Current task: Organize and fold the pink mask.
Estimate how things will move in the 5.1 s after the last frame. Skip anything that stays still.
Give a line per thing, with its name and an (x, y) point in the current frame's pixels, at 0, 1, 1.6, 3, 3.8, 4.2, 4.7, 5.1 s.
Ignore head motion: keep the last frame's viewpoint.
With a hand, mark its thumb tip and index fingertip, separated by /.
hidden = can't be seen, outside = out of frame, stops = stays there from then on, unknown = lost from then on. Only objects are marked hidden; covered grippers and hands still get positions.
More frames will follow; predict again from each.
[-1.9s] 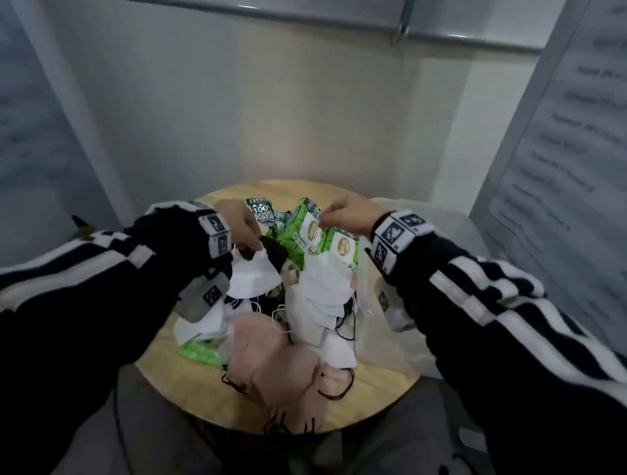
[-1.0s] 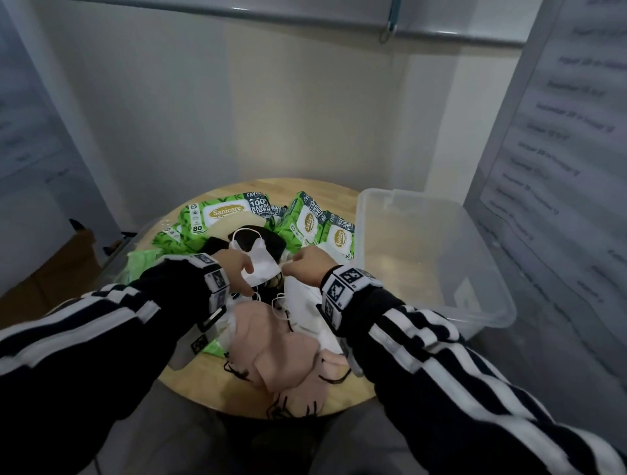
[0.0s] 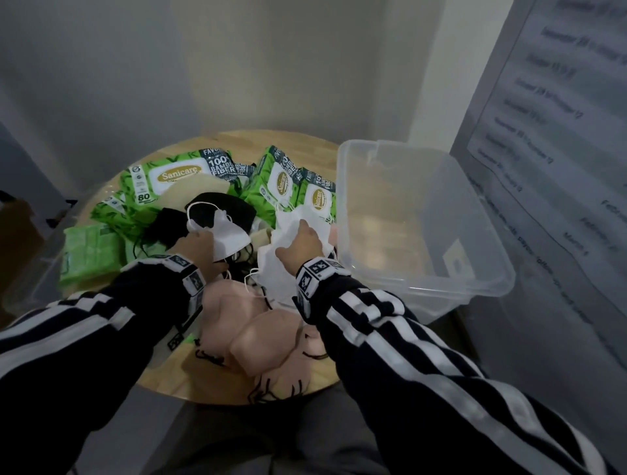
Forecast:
white face mask: (226, 236) (191, 202) (242, 213) (293, 278) hidden hidden (166, 269) (170, 255)
white face mask: (299, 227) (260, 209) (279, 215) (324, 330) (234, 328) (243, 361) (260, 369) hidden
bunch of pink masks with black loops: (250, 328) (250, 328) (250, 328) (250, 328) (250, 328) (238, 332) (226, 244) (225, 216)
left hand: (225, 258)/(202, 232) (176, 178)/(171, 155) (252, 202)/(235, 182) (312, 256)/(306, 239) (247, 328)/(234, 286) (235, 318)/(230, 301) (217, 222)/(207, 210) (218, 196)/(208, 182)
right hand: (279, 250)/(299, 225) (309, 200)/(298, 212) (307, 213)/(304, 205) (325, 229)/(325, 236) (279, 289)/(288, 293) (266, 357)/(260, 322) (285, 240)/(287, 234) (277, 229)/(285, 234)

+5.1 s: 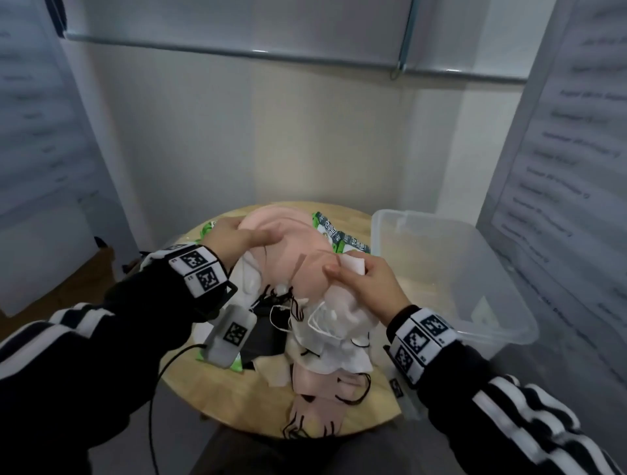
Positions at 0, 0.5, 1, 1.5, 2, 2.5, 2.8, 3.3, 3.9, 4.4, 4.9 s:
white face mask: (246, 279) (278, 282) (283, 272) (290, 284) (282, 290) (292, 279) (294, 256) (290, 270) (307, 258) (289, 240) (291, 238)
white face mask: (345, 304) (354, 303) (359, 304) (354, 305) (367, 301) (372, 291) (387, 287) (379, 299) (393, 298) (415, 292) (420, 295)
bunch of pink masks with black loops: (292, 250) (331, 249) (337, 246) (342, 249) (342, 264) (355, 248) (375, 238) (350, 268) (375, 258) (392, 249) (403, 253)
left hand: (287, 238)/(277, 230) (323, 255)/(321, 227) (320, 226)/(315, 233) (338, 230)/(335, 232) (326, 249)/(327, 254) (339, 241)/(325, 239) (316, 229)/(316, 232) (333, 237)/(334, 237) (331, 248)/(328, 231) (295, 216)/(311, 215) (282, 234)/(304, 213)
right hand: (324, 266)/(330, 270) (337, 256)/(344, 251) (347, 256)/(360, 254) (344, 248)/(358, 225) (351, 254)/(356, 246) (369, 240)/(378, 228) (390, 232)/(393, 238) (360, 250)/(353, 241) (377, 249)/(373, 243) (404, 242)/(400, 237) (412, 247)/(406, 242)

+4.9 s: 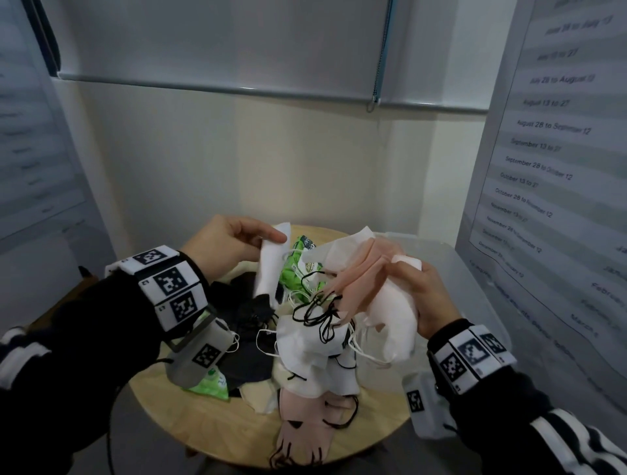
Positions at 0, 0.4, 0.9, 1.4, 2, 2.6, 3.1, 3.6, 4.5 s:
white face mask: (271, 262) (282, 249) (303, 269) (359, 284) (312, 228) (319, 270) (314, 273) (318, 280) (330, 259)
white face mask: (395, 313) (388, 307) (389, 280) (393, 276) (363, 216) (367, 235) (358, 242) (367, 249) hidden
bunch of pink masks with black loops: (362, 276) (356, 276) (394, 334) (382, 333) (379, 295) (372, 292) (369, 303) (366, 306) (367, 308)
left hand: (263, 259)/(284, 239) (290, 228)/(289, 225) (310, 236)/(319, 241) (383, 249)/(384, 249) (307, 198)/(307, 204) (316, 238)/(317, 246) (302, 245)/(305, 253) (320, 257)/(318, 266) (301, 256)/(319, 257)
right hand: (385, 268)/(380, 263) (372, 264)/(368, 263) (388, 250)/(362, 264) (349, 240)/(333, 246) (384, 258)/(372, 255) (362, 251)/(346, 254) (356, 260)/(345, 263) (361, 264)/(340, 262) (356, 277)/(344, 291)

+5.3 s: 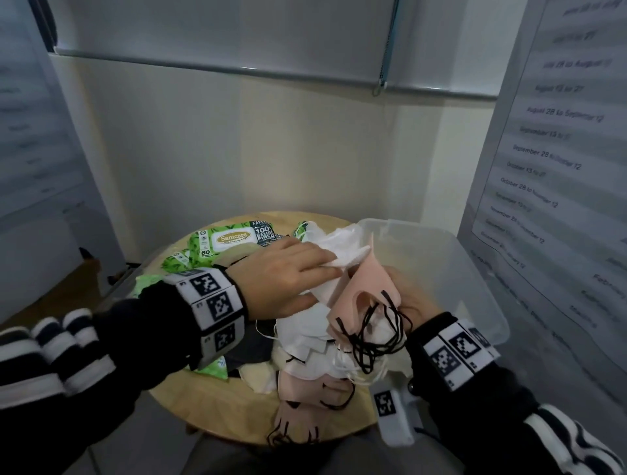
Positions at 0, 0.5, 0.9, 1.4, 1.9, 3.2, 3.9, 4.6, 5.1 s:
white face mask: (336, 251) (295, 275) (300, 273) (317, 232) hidden hidden hidden (276, 207) (327, 272)
white face mask: hidden (395, 319) (390, 321) (370, 320) (388, 308) (316, 306) (330, 296) (344, 277) (351, 305)
bunch of pink masks with black loops: (364, 294) (367, 296) (357, 288) (334, 274) (324, 268) (341, 248) (343, 239) (381, 242) (382, 250)
left hand: (322, 292)/(339, 269) (299, 240)/(294, 248) (290, 240)/(304, 226) (358, 262)/(330, 266) (317, 257)/(307, 263) (333, 254)/(316, 269) (343, 245)/(336, 252) (277, 180)/(281, 174) (332, 235)/(341, 234)
right hand: (351, 257)/(339, 271) (370, 283)/(360, 281) (368, 273)/(361, 275) (345, 272)/(341, 271) (391, 268)/(382, 269) (322, 271)/(353, 231) (334, 254)/(347, 251) (362, 265)/(369, 270) (361, 274)/(359, 270)

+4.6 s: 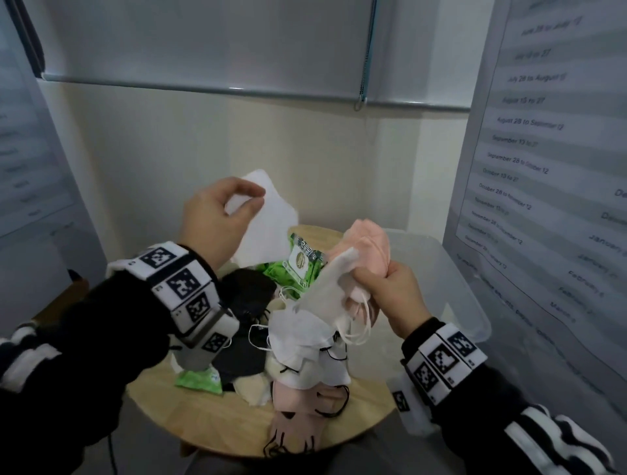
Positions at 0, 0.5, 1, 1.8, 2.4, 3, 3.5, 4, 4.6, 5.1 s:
white face mask: (263, 221) (313, 281) (313, 291) (290, 254) (289, 315) (298, 313) (289, 288) (293, 316) (281, 315) (286, 318)
white face mask: (330, 285) (338, 311) (334, 305) hidden hidden hidden hidden hidden hidden hidden
bunch of pink masks with black loops: (363, 251) (365, 258) (360, 257) (334, 305) (342, 290) (347, 291) (351, 292) (351, 298) (336, 277) (334, 275)
left hand: (262, 197)/(266, 191) (316, 246)/(324, 245) (318, 257)/(311, 253) (323, 264)/(311, 243) (321, 249)/(316, 275) (343, 291)/(342, 241) (301, 243)/(310, 236) (328, 284)/(326, 261) (303, 256)/(304, 271) (309, 269)/(297, 289)
right hand: (347, 273)/(354, 277) (347, 282)/(345, 278) (350, 271)/(338, 270) (330, 299)/(336, 298) (335, 272)/(330, 258) (351, 264)/(328, 263) (358, 269)/(344, 264) (337, 278)/(336, 268) (348, 283)/(339, 286) (344, 287)/(339, 285)

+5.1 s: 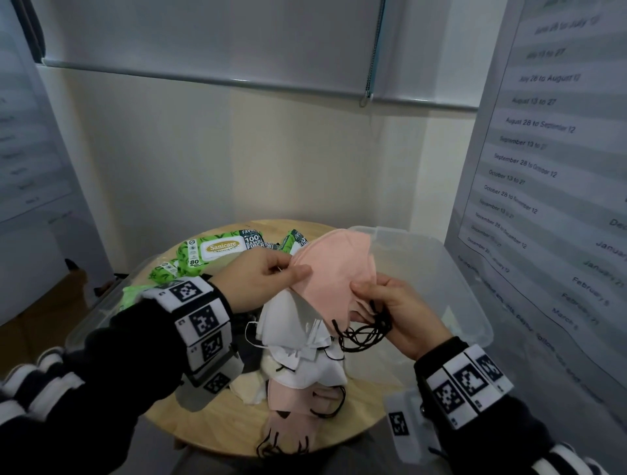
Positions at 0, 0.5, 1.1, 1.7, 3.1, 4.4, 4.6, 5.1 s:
white face mask: (284, 317) (287, 317) (282, 304) (266, 312) (280, 316) (284, 334) (279, 335) (277, 337)
bunch of pink masks with black loops: (335, 274) (342, 283) (336, 300) (326, 294) (353, 274) (341, 298) (347, 294) (338, 305)
left hand: (309, 267)/(296, 288) (323, 264)/(312, 279) (333, 283)/(332, 265) (332, 280)/(322, 259) (318, 256)/(316, 273) (327, 260)/(313, 284) (330, 308)/(323, 295) (310, 307)/(318, 284)
right hand: (344, 287)/(340, 285) (349, 272)/(341, 275) (335, 292)/(333, 283) (347, 274)/(337, 264) (352, 262)/(341, 247) (353, 261)/(332, 264) (367, 263)/(344, 265) (325, 300)/(320, 277)

